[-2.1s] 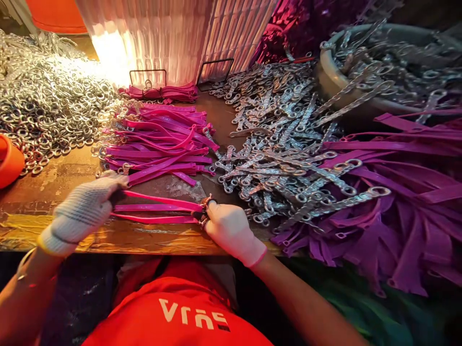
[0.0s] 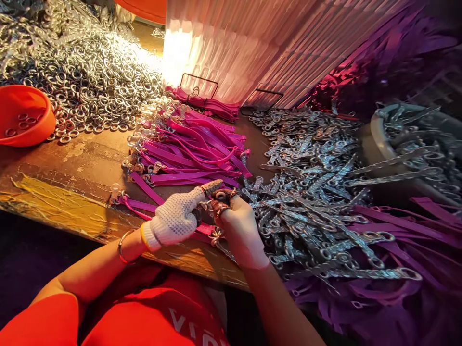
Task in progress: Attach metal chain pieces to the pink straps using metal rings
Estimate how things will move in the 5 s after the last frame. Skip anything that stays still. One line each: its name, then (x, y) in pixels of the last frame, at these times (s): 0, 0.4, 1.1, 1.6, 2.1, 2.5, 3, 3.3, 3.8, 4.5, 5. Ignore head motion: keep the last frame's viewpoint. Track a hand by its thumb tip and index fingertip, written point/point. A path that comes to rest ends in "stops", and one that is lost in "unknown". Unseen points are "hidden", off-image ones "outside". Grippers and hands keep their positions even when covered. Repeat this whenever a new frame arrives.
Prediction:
pink strap with clasp: hidden hidden hidden hidden hidden (223, 167) (190, 179) (186, 180) (185, 182) (185, 209) (156, 194)
bunch of metal rings: (176, 224) (173, 220) (175, 234) hidden hidden hidden hidden hidden hidden hidden (189, 226)
flat metal chain piece: hidden hidden hidden hidden hidden hidden hidden hidden (252, 233) (243, 229) (243, 229)
left hand: (210, 217)/(224, 190) (196, 194)/(195, 203) (208, 217)/(197, 225) (225, 228)/(209, 233) unknown
right hand: (212, 204)/(212, 198) (202, 201)/(204, 195) (224, 225)/(210, 207) (218, 235)/(222, 244) (231, 221)/(224, 223) (245, 215)/(230, 201) (219, 232)/(213, 228) (216, 228)/(208, 218) (208, 228)/(205, 225) (251, 186)/(250, 175) (263, 162)/(254, 154)

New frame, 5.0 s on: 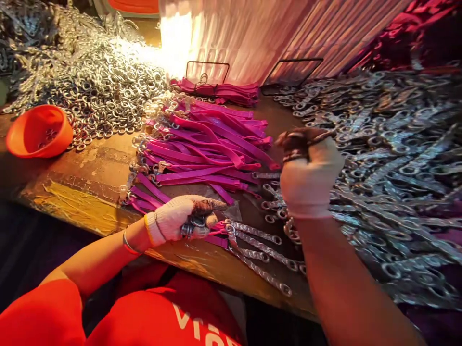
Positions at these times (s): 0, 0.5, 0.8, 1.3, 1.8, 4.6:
bunch of metal rings: (191, 228) (184, 255) (191, 240) (200, 219) hidden (192, 226)
flat metal chain piece: (318, 138) hidden hidden hidden hidden (250, 229)
left hand: (215, 209)/(227, 212) (226, 249)/(207, 247) (241, 254)/(218, 249) (239, 199)/(228, 204) (234, 170)/(237, 171) (218, 211)/(223, 208)
right hand: (281, 151)/(268, 142) (231, 239)/(208, 234) (234, 244)/(238, 255) (236, 220)/(235, 230) (261, 224)/(244, 206) (270, 185)/(262, 180)

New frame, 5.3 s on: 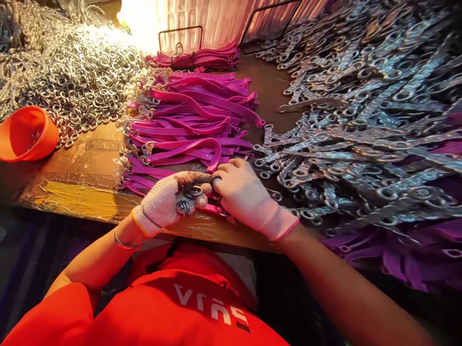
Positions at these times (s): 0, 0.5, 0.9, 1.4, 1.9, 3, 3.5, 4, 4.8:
pink strap with clasp: (195, 145) (195, 145) (195, 145) (195, 145) (202, 144) (179, 171) (178, 178) (156, 170) (156, 170)
bunch of metal rings: (186, 206) (191, 214) hidden hidden hidden hidden hidden (173, 204) (176, 206)
left hand: (203, 176)/(212, 179) (216, 188)/(218, 192) (213, 186)/(205, 199) (222, 182)/(220, 190) (225, 171)/(221, 176) (205, 206)/(206, 217) (147, 171)/(149, 166) (193, 183)/(199, 178) (200, 190)/(214, 181)
right hand: (216, 184)/(212, 186) (215, 199)/(199, 191) (222, 195)/(214, 174) (235, 200)/(231, 201) (247, 191)/(233, 171) (224, 213)/(221, 210) (256, 193)/(252, 190) (266, 165)/(258, 165) (216, 196)/(198, 178)

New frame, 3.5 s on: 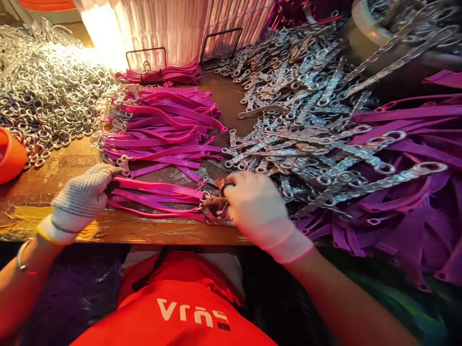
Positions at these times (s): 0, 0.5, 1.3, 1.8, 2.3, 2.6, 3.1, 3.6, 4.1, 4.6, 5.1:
pink strap with clasp: (159, 187) (136, 182) (136, 182) (136, 182) (136, 182) (136, 182) hidden hidden hidden hidden hidden
pink strap with clasp: hidden hidden hidden (166, 164) (166, 164) (166, 164) (172, 163) (177, 162) (171, 166) (173, 170) (176, 172)
bunch of metal rings: hidden (154, 214) (157, 216) (159, 218) (160, 224) hidden hidden hidden hidden hidden hidden
left hand: (125, 185)/(127, 179) (170, 192)/(177, 186) (178, 197)/(190, 188) (168, 186)/(178, 188) (176, 190)/(176, 204) (179, 200)/(177, 209) unknown
right hand: (229, 194)/(226, 191) (235, 168)/(229, 168) (193, 201)/(174, 187) (181, 187)/(185, 175) (194, 196)/(177, 176) (200, 208)/(193, 208) (222, 185)/(213, 180) (219, 200)/(206, 189) (203, 199)/(195, 200) (205, 202)/(197, 199) (208, 206)/(205, 203)

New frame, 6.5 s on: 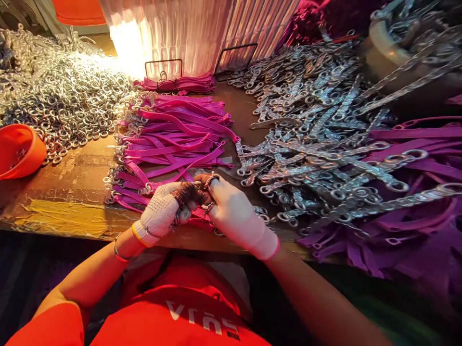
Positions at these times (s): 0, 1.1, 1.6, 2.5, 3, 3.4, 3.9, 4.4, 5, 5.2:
pink strap with clasp: hidden hidden (179, 179) (181, 180) (184, 180) (179, 191) (155, 174) stops
bunch of metal rings: (178, 217) hidden hidden hidden hidden hidden (187, 186) (193, 184) hidden hidden
right hand: (205, 197)/(194, 182) (244, 185)/(234, 185) (226, 197)/(212, 180) (220, 215)/(207, 206) (220, 219)/(218, 219) (228, 212)/(229, 212) (249, 155)/(246, 156) (206, 186)/(197, 172) (217, 200)/(202, 193) (225, 212)/(219, 215)

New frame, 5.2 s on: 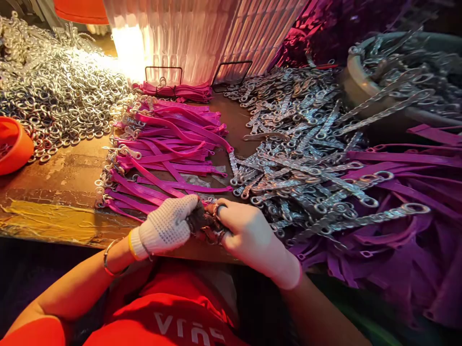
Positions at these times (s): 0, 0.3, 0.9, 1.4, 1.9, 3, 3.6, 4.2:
pink strap with clasp: hidden (187, 171) (191, 168) (182, 174) (172, 177) (182, 208) stops
pink strap with clasp: (193, 129) (193, 129) (193, 129) (193, 129) (193, 129) (202, 129) (202, 132) (203, 136)
left hand: (204, 218)/(200, 221) (220, 202)/(211, 215) (228, 192)/(229, 196) (207, 217)/(193, 227) (195, 217)/(192, 224) (190, 186)/(190, 171) (185, 192)/(181, 185) (197, 202)/(196, 190)
right hand: (219, 221)/(212, 224) (230, 228)/(218, 223) (243, 217)/(229, 201) (218, 225)/(206, 219) (214, 223)/(206, 219) (233, 152)/(232, 150) unknown

